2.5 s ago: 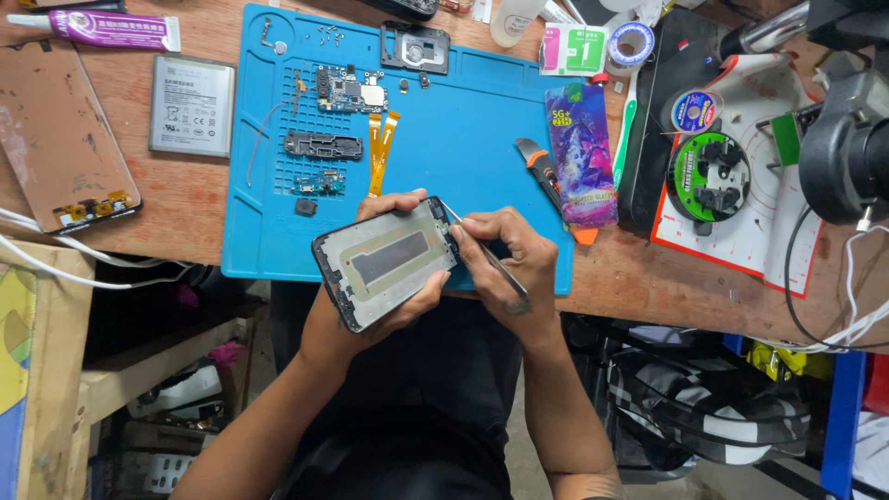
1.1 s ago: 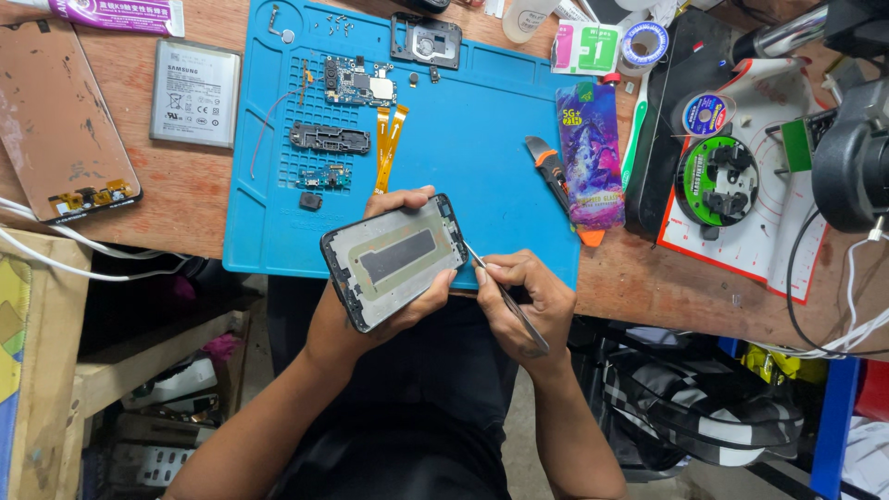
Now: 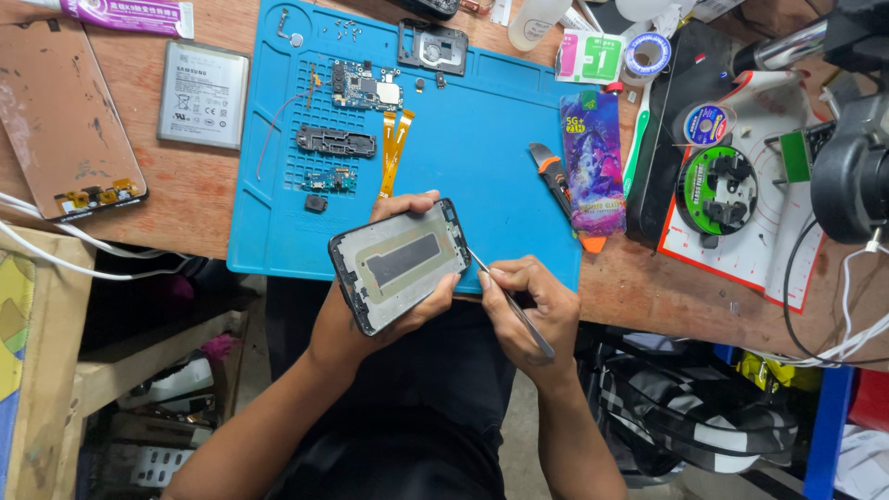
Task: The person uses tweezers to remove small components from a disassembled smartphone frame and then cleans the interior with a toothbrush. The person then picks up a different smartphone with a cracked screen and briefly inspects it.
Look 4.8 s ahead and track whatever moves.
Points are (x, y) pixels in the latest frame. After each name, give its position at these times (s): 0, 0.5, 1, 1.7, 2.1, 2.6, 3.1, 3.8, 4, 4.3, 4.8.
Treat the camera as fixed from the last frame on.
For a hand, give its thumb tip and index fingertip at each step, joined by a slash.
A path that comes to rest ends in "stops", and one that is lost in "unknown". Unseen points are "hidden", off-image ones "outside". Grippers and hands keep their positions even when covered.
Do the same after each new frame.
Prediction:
metal tweezers: (511, 303) (511, 298) (508, 289) (504, 299) (499, 298) (496, 303) (495, 270) (490, 303) (489, 289) (492, 305) (489, 302)
left hand: (455, 290)/(430, 209) (454, 288)/(429, 206) (452, 287)/(426, 204) (452, 285)/(425, 205) (450, 281)/(425, 205) (444, 279)/(425, 201) stops
right hand: (483, 270)/(491, 276) (486, 272)/(494, 276) (482, 261)/(489, 266) (481, 271)/(491, 275) (473, 269)/(486, 274) (471, 276)/(485, 274) (470, 246)/(483, 241) (464, 267)/(479, 268) (462, 265)/(477, 259) (459, 286)/(475, 274) (458, 285)/(471, 272)

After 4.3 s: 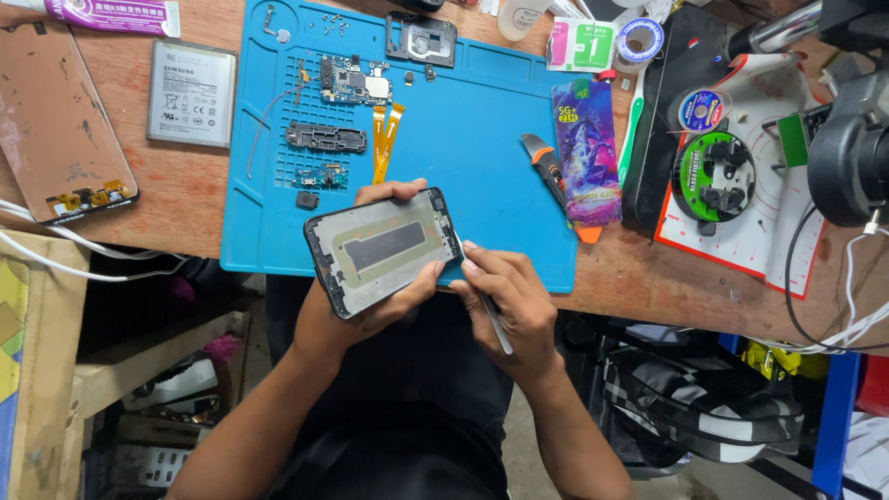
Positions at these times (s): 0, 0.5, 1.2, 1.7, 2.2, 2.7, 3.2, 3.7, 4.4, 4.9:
smartphone frame with grey interior: (383, 251) (381, 253) (381, 253) (373, 254) (357, 268) (372, 305) (379, 321) (374, 295) (375, 319) (366, 320)
metal tweezers: (485, 299) (481, 296) (480, 302) (485, 249) (566, 279) (545, 280) (525, 280) (594, 275) (488, 303) (487, 304)
left hand: (435, 271)/(406, 193) (435, 268)/(408, 192) (431, 271)/(407, 194) (431, 273)/(401, 192) (422, 297)/(392, 207) (436, 325)/(407, 242) (445, 352)/(421, 263) (426, 312)/(408, 241) (434, 325)/(398, 259) (426, 323)/(390, 260)
right hand: (451, 280)/(466, 268) (451, 280)/(463, 266) (449, 286)/(462, 270) (452, 238)/(459, 221) (544, 262)/(514, 240) (474, 248)/(477, 268) (474, 297)/(473, 253) (635, 274)/(552, 241) (462, 286)/(477, 282) (461, 285)/(477, 288)

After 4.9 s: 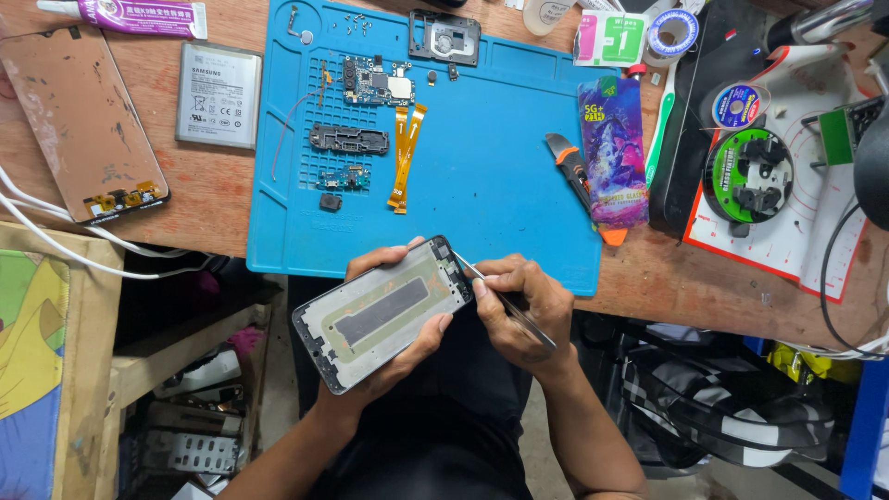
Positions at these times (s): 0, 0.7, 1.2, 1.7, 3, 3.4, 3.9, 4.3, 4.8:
smartphone frame with grey interior: (382, 314) (379, 314) (377, 313) (373, 312) (409, 360) (414, 369) (415, 345) (428, 358) (407, 313)
metal tweezers: (506, 300) (497, 305) (488, 302) (482, 299) (563, 262) (558, 271) (566, 274) (553, 274) (588, 291)
left hand: (443, 318)/(407, 254) (440, 319)/(401, 253) (439, 318)/(402, 252) (436, 317)/(404, 252) (471, 371)/(440, 289) (484, 380)/(451, 291) (482, 365)/(453, 275) (487, 383)/(479, 302) (464, 337)/(456, 251)
right hand: (479, 280)/(495, 284) (470, 279)/(489, 287) (463, 277)/(480, 284) (459, 279)/(476, 287) (529, 247)/(534, 240) (508, 309)/(533, 269) (510, 301)/(536, 269) (486, 292)/(527, 274) (540, 285)/(554, 281)

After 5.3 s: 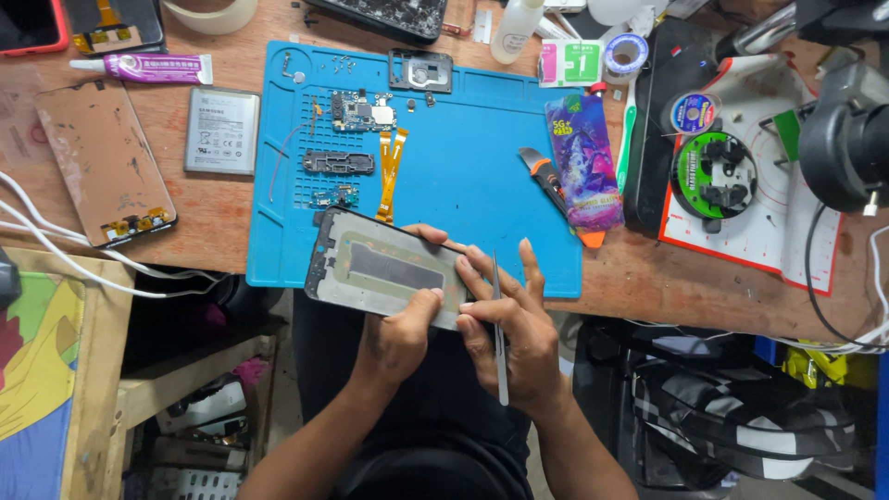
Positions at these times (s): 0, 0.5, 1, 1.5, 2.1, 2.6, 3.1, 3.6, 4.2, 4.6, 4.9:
smartphone frame with grey interior: (388, 268) (444, 211) (470, 211) (466, 208) (464, 186) stops
metal tweezers: (499, 328) (600, 327) (589, 320) (570, 306) (584, 328) (566, 265) (566, 259) (597, 254) (532, 298) (528, 294) (526, 288)
left hand: (431, 294)/(431, 239) (471, 241)/(458, 201) (484, 243)/(418, 125) (469, 236)/(446, 159) (495, 311)/(461, 310) (482, 283)/(472, 233) (490, 268)/(490, 215) (496, 270)/(502, 240) (494, 270)/(489, 225) stops
right hand: (455, 311)/(468, 305) (584, 314)/(567, 279) (550, 308)/(552, 278) (537, 295)/(532, 271) (589, 324)/(558, 318) (556, 288)/(580, 234) (568, 262)/(573, 221) (585, 259)/(565, 232) (522, 285)/(509, 265) stops

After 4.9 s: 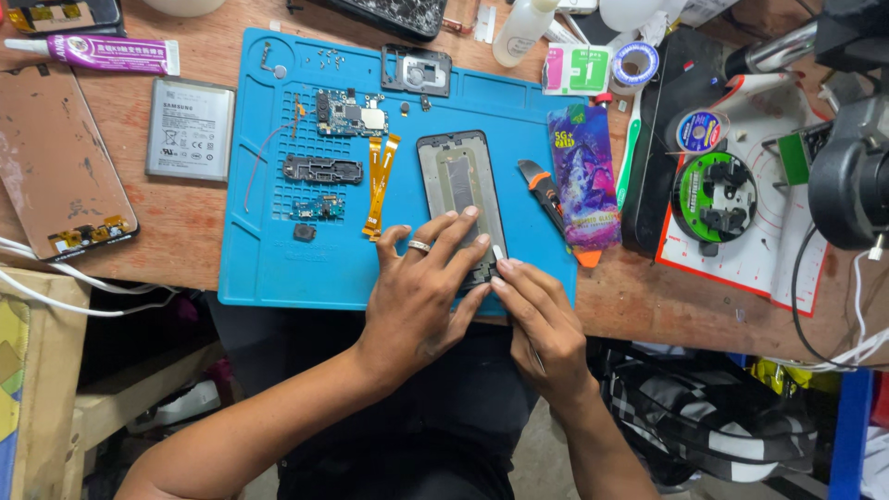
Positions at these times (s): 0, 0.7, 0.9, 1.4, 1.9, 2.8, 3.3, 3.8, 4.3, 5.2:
metal tweezers: (520, 308) (522, 313) (522, 314) (523, 320) (523, 310) (522, 308) (523, 312) (521, 311) (580, 299) (613, 307)
left hand: (483, 289)/(482, 238) (483, 291)/(483, 242) (483, 292)/(482, 243) (486, 288)/(482, 241) (483, 291)/(483, 242) (483, 293)/(483, 242) (486, 288)/(483, 241) (484, 294)/(484, 243) (500, 285)/(501, 229) (463, 301)/(433, 230)
right hand: (511, 302)/(500, 282) (512, 304)/(499, 284) (513, 303)/(502, 284) (514, 305)/(500, 284) (515, 305)/(500, 284) (515, 302)/(500, 281) (513, 300)/(499, 277) (514, 299)/(499, 278) (563, 293)/(566, 267) (581, 286)/(574, 258)

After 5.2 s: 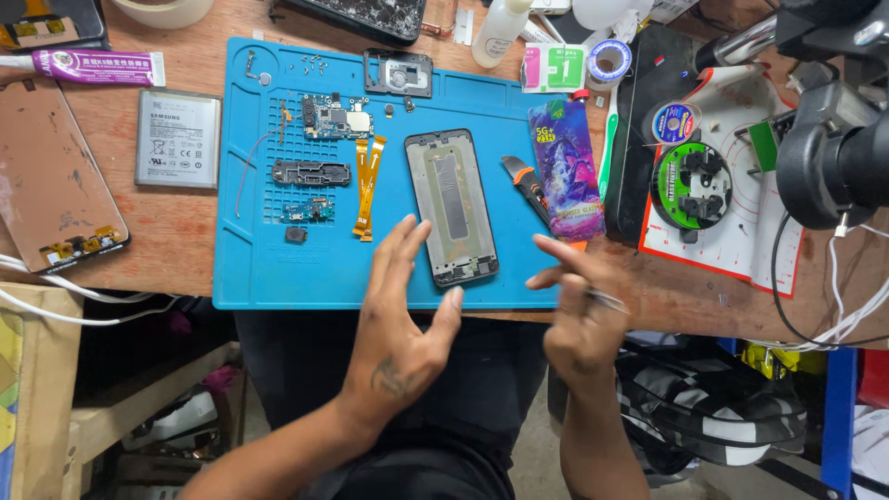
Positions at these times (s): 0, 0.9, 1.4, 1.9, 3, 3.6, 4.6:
smartphone frame with grey interior: (451, 207) (386, 177) (295, 176) (362, 200) (387, 248) (402, 208) (384, 209)
metal tweezers: (597, 294) (549, 232) (509, 211) stops
green and white toothbrush: (608, 144) (608, 144) (608, 144) (608, 144) (602, 141) (586, 278) (491, 301)
purple screen protector package: (565, 167) (565, 167) (565, 167) (565, 167) (548, 173) (539, 182) (539, 182)
blue and white tape roll: (608, 61) (608, 61) (608, 61) (608, 61) (598, 77) (607, 92) (607, 92)
left hand: (453, 295)/(421, 227) (391, 244)/(371, 201) (333, 256)/(294, 225) (374, 269)/(345, 231) (393, 277)/(377, 240) (402, 212)/(394, 180) (298, 203)/(405, 164)
right hand: (566, 275)/(558, 249) (543, 249)/(551, 213) (452, 330)/(483, 270) (605, 182)/(606, 166) (594, 159)/(619, 146) (604, 290)/(601, 263) (500, 325)/(496, 312)

